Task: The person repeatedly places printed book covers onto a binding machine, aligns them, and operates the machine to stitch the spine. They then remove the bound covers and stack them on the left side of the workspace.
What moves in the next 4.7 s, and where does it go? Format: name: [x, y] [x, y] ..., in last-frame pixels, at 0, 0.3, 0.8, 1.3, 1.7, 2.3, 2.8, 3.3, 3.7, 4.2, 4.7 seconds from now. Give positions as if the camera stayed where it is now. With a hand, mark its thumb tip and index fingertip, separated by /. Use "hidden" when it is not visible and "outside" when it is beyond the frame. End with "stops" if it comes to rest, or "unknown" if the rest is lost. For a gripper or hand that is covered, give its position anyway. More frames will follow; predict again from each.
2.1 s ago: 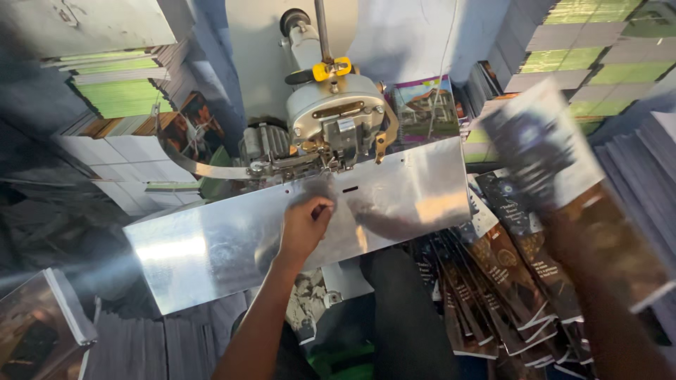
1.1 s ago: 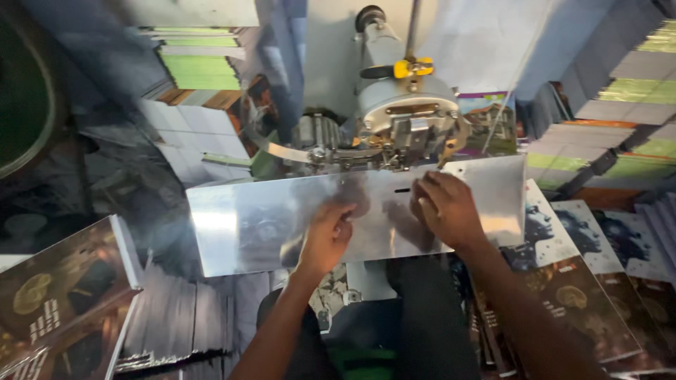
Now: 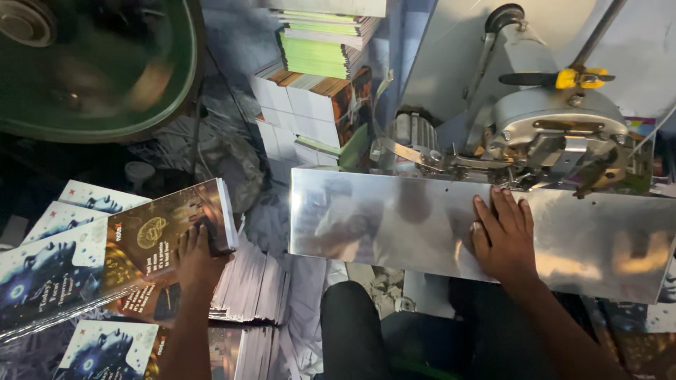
blue and brown printed booklet: [108, 253] [106, 255] [124, 270] [143, 288] [156, 293] [218, 263] [252, 245] [257, 248] [254, 246] [254, 252] [286, 255]
left hand: [233, 258]/[201, 226] [215, 252]/[207, 234] [232, 275]/[228, 253] [253, 301]/[247, 272] [284, 312]/[271, 283] [244, 206]/[233, 195] [272, 188]/[264, 200] [270, 188]/[259, 200] [253, 189]/[251, 195] [263, 186]/[258, 197] [215, 191]/[195, 186]
right hand: [476, 226]/[478, 200] [472, 226]/[475, 200] [375, 266]/[378, 236] [267, 249]/[260, 258] [277, 263]/[272, 250] [332, 247]/[323, 226] [371, 237]/[363, 222] [372, 235]/[365, 218] [375, 251]/[383, 208] [380, 267]/[374, 256] [424, 268]/[421, 270]

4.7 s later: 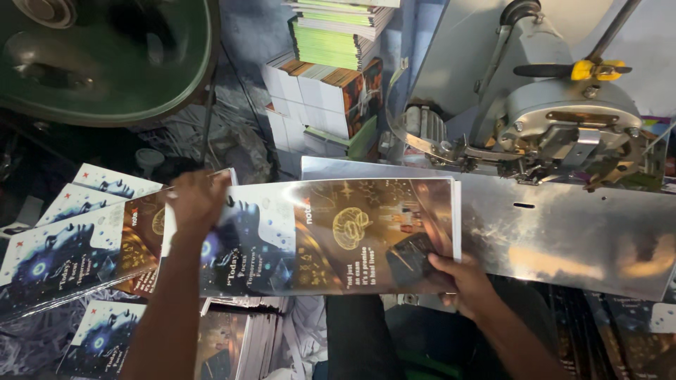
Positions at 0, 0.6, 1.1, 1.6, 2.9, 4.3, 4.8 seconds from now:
blue and brown printed booklet: [301, 239] [303, 227] [267, 213] [247, 200] [252, 180] [355, 206] [385, 211]
left hand: [226, 177]/[207, 172] [133, 230]/[155, 231] [63, 226]/[49, 213] [14, 162]/outside [77, 114]/[66, 95] [242, 152]/[241, 141] [269, 158]/[265, 142]
right hand: [434, 258]/[430, 261] [442, 261]/[436, 256] [430, 236]/[426, 235] [471, 209]/[435, 225] [417, 198]/[405, 186] [507, 194]/[502, 201] [543, 199]/[554, 205]

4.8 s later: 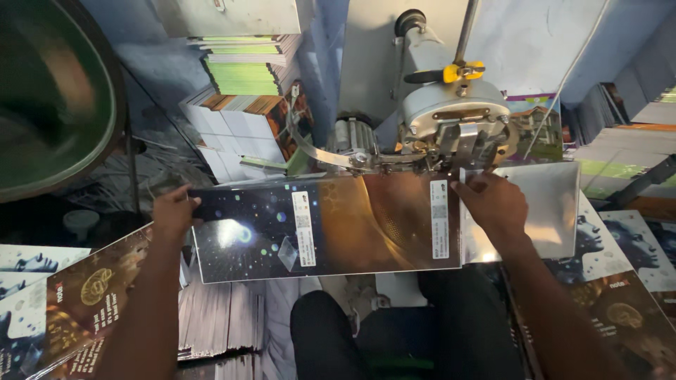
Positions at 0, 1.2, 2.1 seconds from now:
blue and brown printed booklet: [322, 228] [336, 229] [380, 225]
left hand: [198, 200]/[190, 185] [208, 202]/[203, 188] [251, 199]/[243, 181]
right hand: [456, 186]/[469, 189] [466, 193]/[467, 166] [510, 189]/[512, 158]

